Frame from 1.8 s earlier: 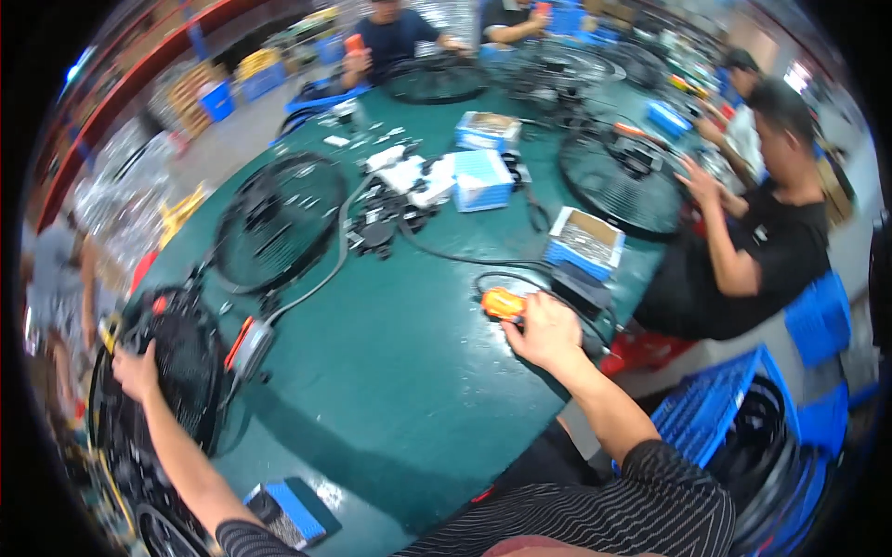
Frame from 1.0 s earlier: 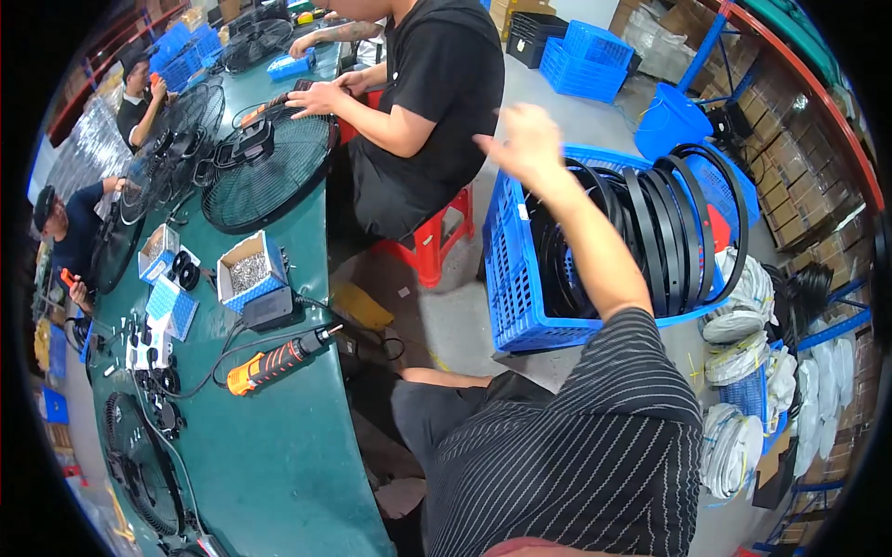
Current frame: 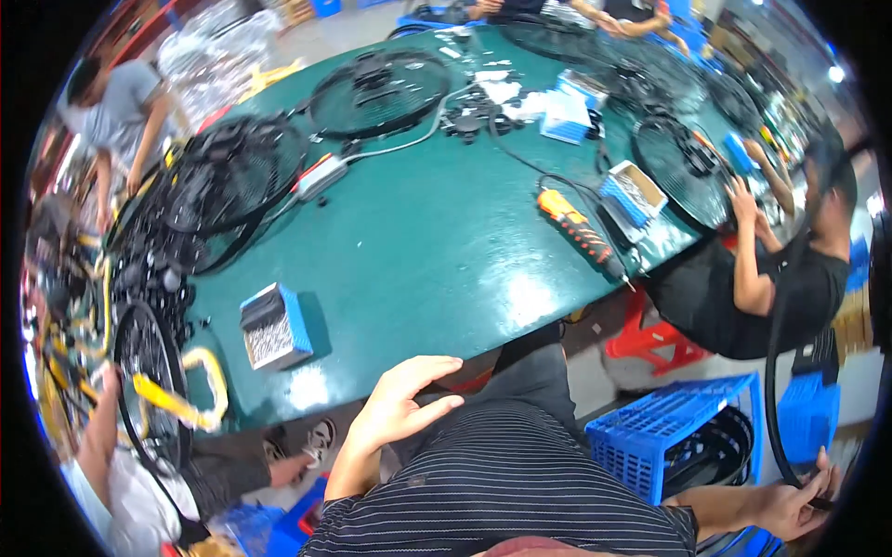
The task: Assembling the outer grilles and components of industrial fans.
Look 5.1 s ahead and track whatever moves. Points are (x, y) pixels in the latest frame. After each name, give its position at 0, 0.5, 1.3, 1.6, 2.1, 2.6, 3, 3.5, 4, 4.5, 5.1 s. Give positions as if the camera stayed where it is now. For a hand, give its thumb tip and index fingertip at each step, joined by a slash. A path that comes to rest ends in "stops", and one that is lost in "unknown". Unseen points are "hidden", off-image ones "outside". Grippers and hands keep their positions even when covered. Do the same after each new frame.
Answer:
black plastic fan ring: (829, 327) (431, 272) (422, 285) (422, 285) (419, 281) (425, 276) (423, 282) (425, 282) (424, 283) (423, 282) (431, 280)
left hand: (455, 401)/(457, 367) (365, 397)/(326, 379) (344, 368)/(320, 351) (345, 369)/(321, 351) (349, 367)/(323, 350) (346, 368)/(321, 351) (340, 367)/(317, 352) (344, 371)/(321, 353) (345, 372)/(320, 355) (343, 370)/(319, 353) (337, 372)/(316, 354)

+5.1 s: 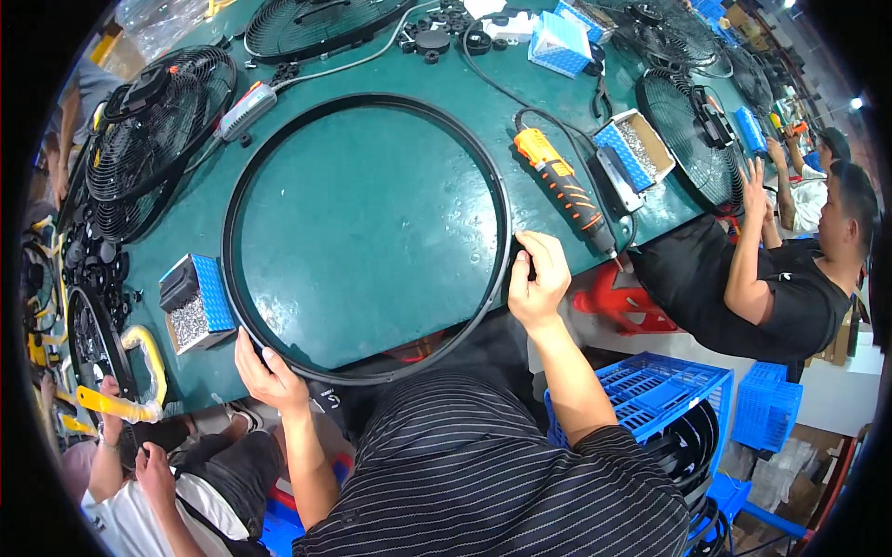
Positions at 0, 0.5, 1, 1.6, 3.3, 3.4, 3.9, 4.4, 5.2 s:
black plastic fan ring: (367, 238) (360, 242) (351, 245) (375, 236) (364, 215) (361, 214) (363, 204) (371, 191) (386, 181)
left hand: (264, 349)/(241, 329) (267, 348)/(243, 328) (267, 351)/(247, 327) (313, 370)/(235, 345) (352, 410)/(332, 414) (354, 398)/(338, 411) (361, 408)/(352, 415) (375, 436)/(366, 438) (242, 328)/(179, 340)
right hand: (523, 253)/(521, 236) (511, 257)/(521, 235) (514, 254)/(524, 233) (537, 239)/(536, 205) (500, 208)/(509, 178) (497, 207)/(506, 177) (502, 195)/(510, 166) (507, 181)/(514, 155) (518, 162)/(526, 147)

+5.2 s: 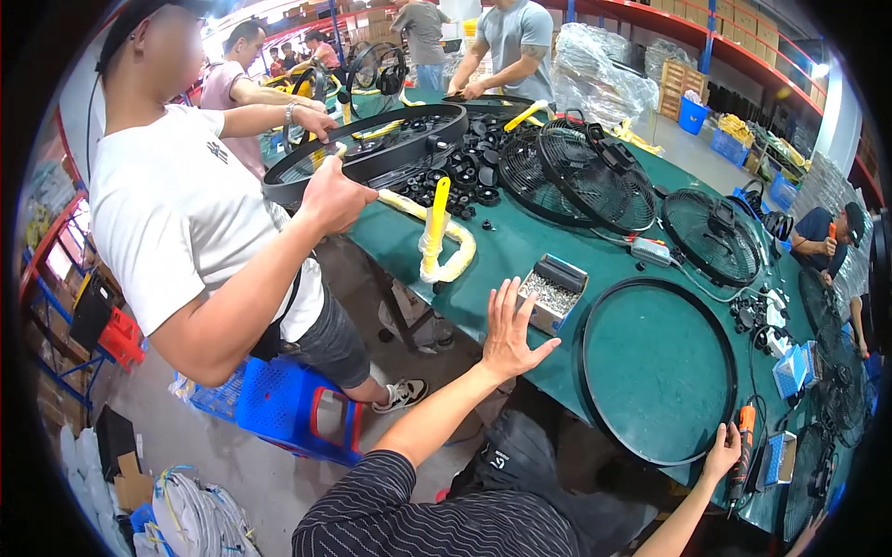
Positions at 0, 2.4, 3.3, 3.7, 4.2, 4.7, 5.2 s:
black plastic fan ring: (656, 372) (646, 362) (649, 369) (650, 375) (646, 372) (647, 386) (641, 386)
left hand: (556, 340)/(533, 291) (546, 337)/(536, 293) (546, 337)/(535, 293) (545, 338)/(535, 294) (543, 338)/(534, 293) (541, 339)/(532, 295) (533, 333)/(530, 294)
right hand: (724, 426)/(731, 422) (718, 435)/(727, 433) (717, 429)/(728, 428) (716, 434)/(726, 431) (715, 435)/(727, 430) (716, 441)/(729, 430) (716, 446)/(730, 435)

